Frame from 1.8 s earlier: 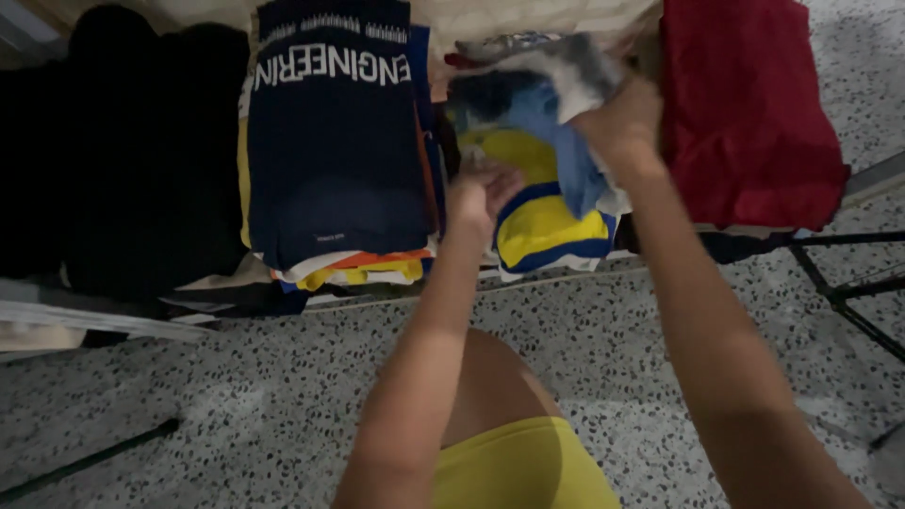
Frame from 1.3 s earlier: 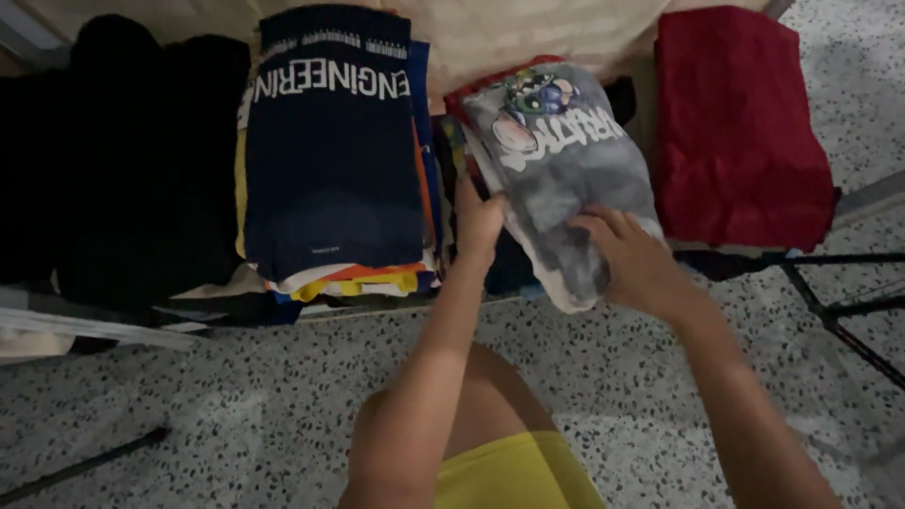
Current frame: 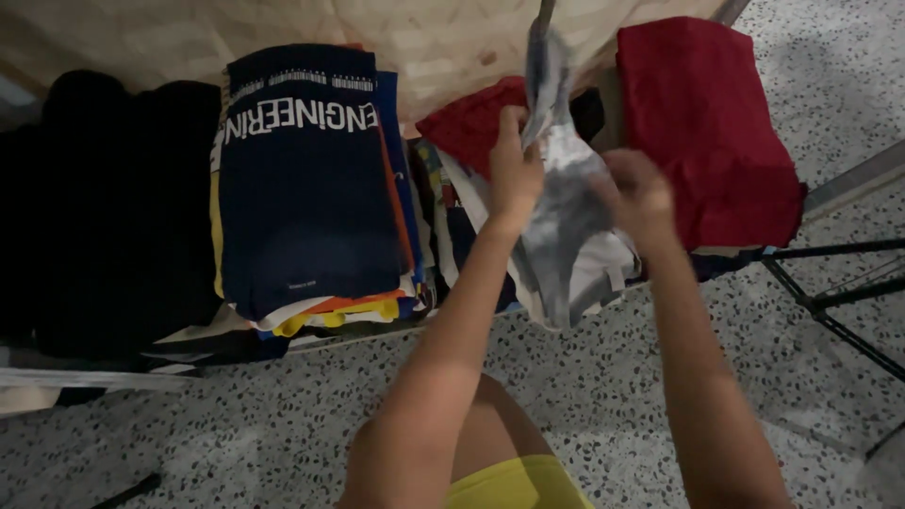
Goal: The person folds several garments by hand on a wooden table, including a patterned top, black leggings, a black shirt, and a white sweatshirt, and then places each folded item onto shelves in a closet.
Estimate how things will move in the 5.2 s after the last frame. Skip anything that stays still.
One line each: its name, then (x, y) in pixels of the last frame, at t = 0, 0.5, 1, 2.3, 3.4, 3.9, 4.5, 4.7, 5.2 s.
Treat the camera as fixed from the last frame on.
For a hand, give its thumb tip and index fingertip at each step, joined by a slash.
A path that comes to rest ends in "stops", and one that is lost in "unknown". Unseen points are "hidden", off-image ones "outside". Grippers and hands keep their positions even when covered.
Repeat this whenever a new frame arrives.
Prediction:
grey tie-dye cartoon T-shirt: (563, 191) (403, 199) (271, 168) (293, 302) stops
bright red T-shirt: (474, 124) (474, 124) (474, 124) (513, 139) (301, 168) stops
grey T-shirt with blue lettering: hidden hidden (532, 234) (532, 234) (532, 234) (533, 186) (533, 176) (514, 169) (387, 202)
left hand: (538, 140)/(529, 120) (348, 164)/(341, 144) (258, 198)/(210, 167) (496, 164)/(498, 176) (233, 190)/(178, 157) (381, 169)/(383, 149) (477, 167)/(487, 179) (508, 150)/(501, 150) (341, 180)/(335, 156)
right hand: (587, 189)/(595, 167) (500, 185)/(482, 138) (353, 178)/(380, 133) (553, 165)/(564, 164) (404, 180)/(416, 136) (552, 140)/(557, 147) (529, 141)/(536, 140) (506, 195)/(508, 177) (474, 182)/(440, 148)

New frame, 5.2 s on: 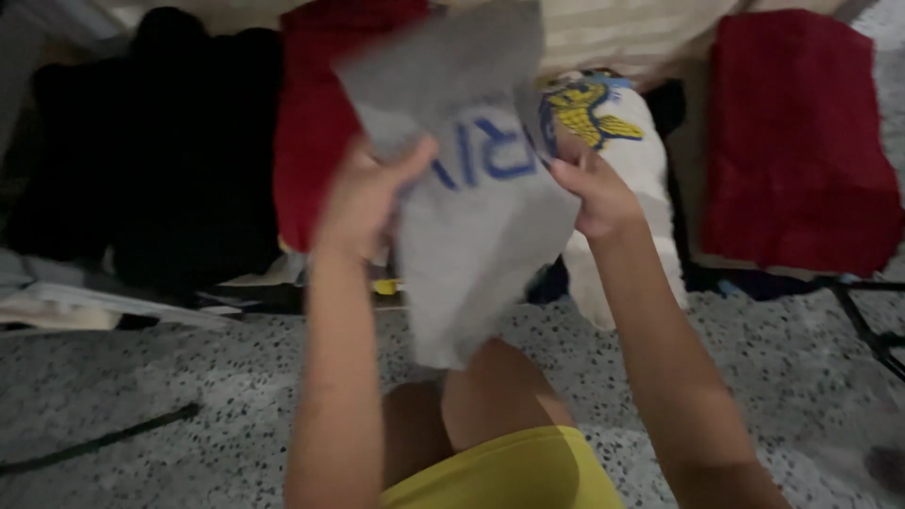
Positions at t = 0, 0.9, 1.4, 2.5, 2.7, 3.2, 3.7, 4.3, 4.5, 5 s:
grey T-shirt with blue lettering: (470, 177) (364, 124) (364, 124) (364, 124) (364, 124) hidden hidden hidden hidden hidden
white T-shirt with yellow eagle: (629, 191) (629, 191) (619, 199) (585, 166) (466, 146) (375, 153) (362, 134) (359, 157) (368, 166) (368, 166)
navy T-shirt with small print: (549, 283) (549, 283) (549, 283) (473, 238) (414, 232) (281, 218) (292, 207) hidden hidden hidden
light blue T-shirt: hidden hidden hidden hidden (578, 191) (578, 191) (578, 191) (578, 191) (578, 191) (599, 179)
left hand: (430, 148)/(422, 122) (393, 123)/(377, 87) (545, 156)/(537, 149) (519, 124)/(512, 95) (350, 108)/(349, 80) (259, 154)/(267, 136) (295, 201)/(260, 151) (267, 237)/(244, 185) (263, 221)/(236, 184) (546, 208)/(557, 195)
right hand: (562, 168)/(525, 127) (527, 168)/(553, 139) (639, 131)/(627, 122) (667, 133)/(638, 127) (573, 100)/(554, 77) (442, 123)/(456, 103) (410, 215)/(323, 194) (346, 284)/(306, 215) (484, 168)/(497, 140) (570, 189)/(581, 174)

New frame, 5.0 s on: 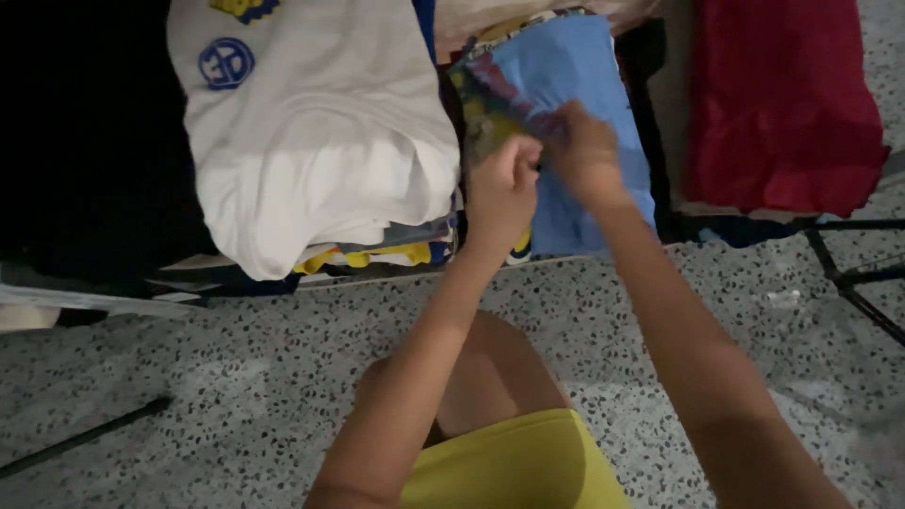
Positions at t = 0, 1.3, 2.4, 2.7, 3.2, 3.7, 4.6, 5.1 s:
light blue T-shirt: (577, 127) (576, 138) (605, 133) (589, 143) (573, 140) (591, 122) (557, 143) (599, 94)
yellow shirt with blue trim: (488, 134) (488, 134) (488, 134) (488, 134) (488, 134) (488, 134) (528, 145) (552, 151)
left hand: (522, 160)/(534, 145) (550, 188)/(536, 189) (594, 179)/(581, 162) (530, 234)/(537, 228) (541, 171)/(526, 176) (505, 183)/(472, 151) (520, 194)/(509, 200) (493, 180)/(483, 178)
right hand: (547, 140)/(557, 124) (631, 230)/(652, 218) (760, 144)/(745, 144) (718, 177)/(702, 180) (554, 252)/(584, 181) (628, 103)/(635, 96) (544, 277)/(554, 203) (617, 147)/(611, 123)

